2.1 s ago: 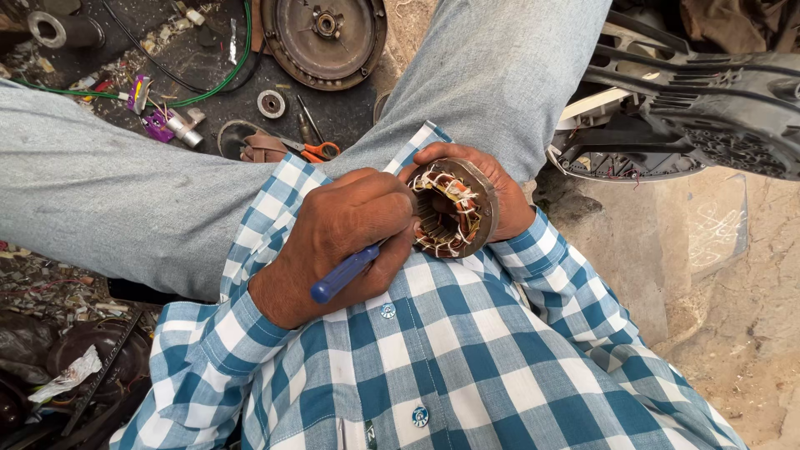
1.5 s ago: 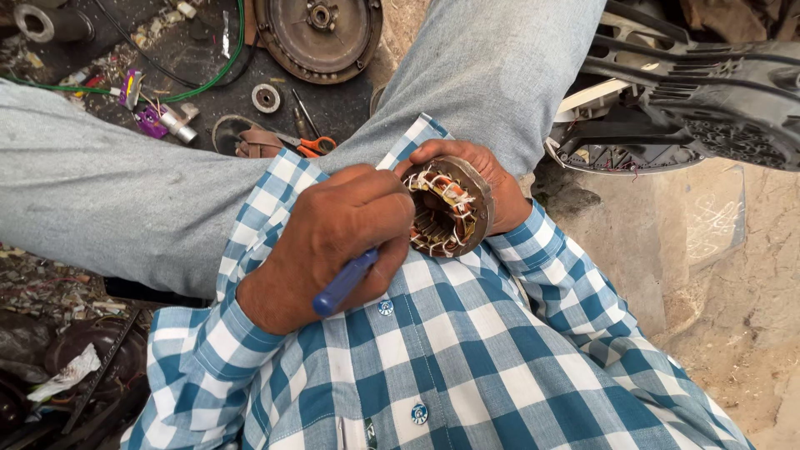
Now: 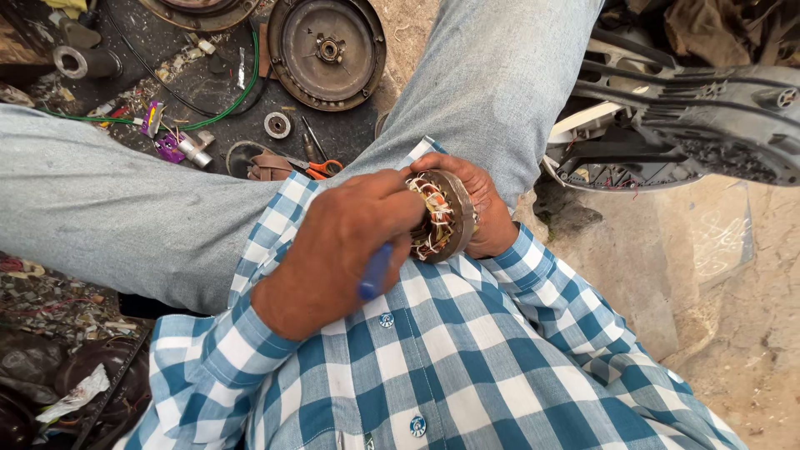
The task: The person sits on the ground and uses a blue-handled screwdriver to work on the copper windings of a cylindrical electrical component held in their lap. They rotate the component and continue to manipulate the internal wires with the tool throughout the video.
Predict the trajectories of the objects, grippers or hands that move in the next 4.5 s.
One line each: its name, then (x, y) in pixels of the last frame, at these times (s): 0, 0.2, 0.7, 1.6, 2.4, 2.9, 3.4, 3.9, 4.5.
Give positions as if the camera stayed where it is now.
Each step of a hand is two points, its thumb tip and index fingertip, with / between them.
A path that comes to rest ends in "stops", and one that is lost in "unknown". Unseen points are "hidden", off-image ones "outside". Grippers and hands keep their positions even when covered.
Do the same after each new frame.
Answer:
blue-handled screwdriver: (379, 262) (372, 265) (353, 261) (332, 266) (352, 271) (354, 280) (336, 280) (348, 261) (357, 271)
left hand: (404, 240)/(394, 232) (401, 234)/(393, 228) (405, 234)/(389, 233) (398, 244)/(376, 245) (390, 249)/(380, 248) (387, 253)/(381, 247) (393, 239)/(375, 243) (403, 233)/(387, 233) (397, 242)/(384, 241)
right hand: (433, 232)/(421, 169) (434, 218)/(422, 166) (437, 218)/(423, 169) (440, 224)/(426, 178) (440, 217)/(422, 177) (430, 217)/(410, 177) (440, 224)/(427, 168) (443, 235)/(429, 162) (442, 237)/(425, 179)

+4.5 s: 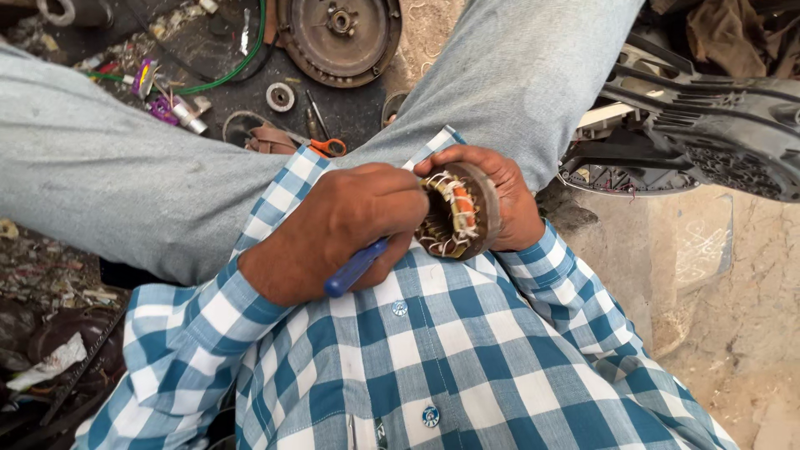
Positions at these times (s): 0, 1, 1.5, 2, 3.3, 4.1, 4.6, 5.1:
blue-handled screwdriver: (368, 256) (364, 240) (375, 230) (350, 236) (373, 266) (364, 247) (293, 243) (244, 219)
cylindrical stator with copper windings: (456, 211) (458, 207) (451, 197) (458, 211) (464, 213) (460, 211) (497, 192) (517, 189)
left hand: (410, 229)/(399, 227) (421, 210)/(401, 213) (412, 192)/(395, 201) (411, 213)/(395, 214) (424, 227)/(416, 227) (414, 224)/(398, 223) (378, 207)/(369, 208) (333, 177)/(304, 195)
right hand: (452, 229)/(439, 167) (459, 216)/(451, 149) (450, 196)/(449, 141) (462, 202)/(455, 153) (474, 194)/(460, 151) (451, 202)/(433, 156) (516, 186)/(475, 146) (491, 191)/(486, 138)

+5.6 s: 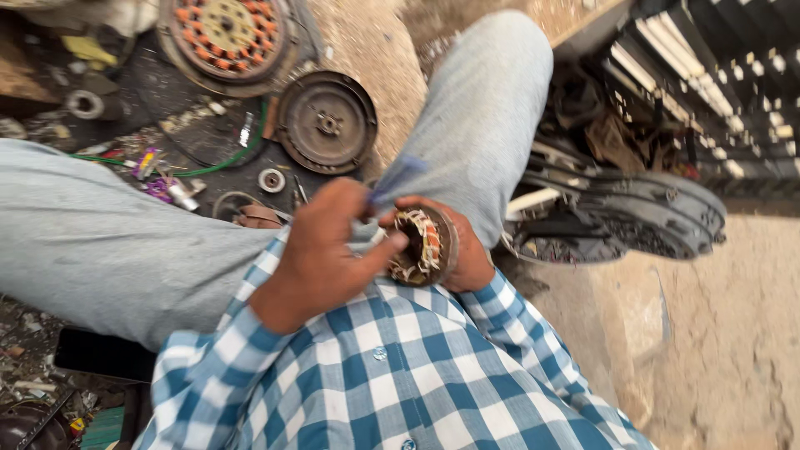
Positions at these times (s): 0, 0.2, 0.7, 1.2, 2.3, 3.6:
blue-handled screwdriver: (385, 190) (424, 211) (341, 194) (216, 173) (426, 139) (409, 184)
cylindrical stator with copper windings: (420, 246) (423, 248) (452, 226) (340, 201) (449, 205) (428, 242)
left hand: (392, 240)/(372, 220) (402, 231)/(403, 209) (355, 226)/(360, 237) (269, 207)/(270, 225) (433, 199)/(407, 177) (420, 227)/(407, 209)
right hand: (422, 253)/(406, 209) (415, 250)/(410, 209) (477, 199)/(406, 206) (414, 207)/(376, 183) (471, 212)/(468, 169) (445, 231)/(446, 215)

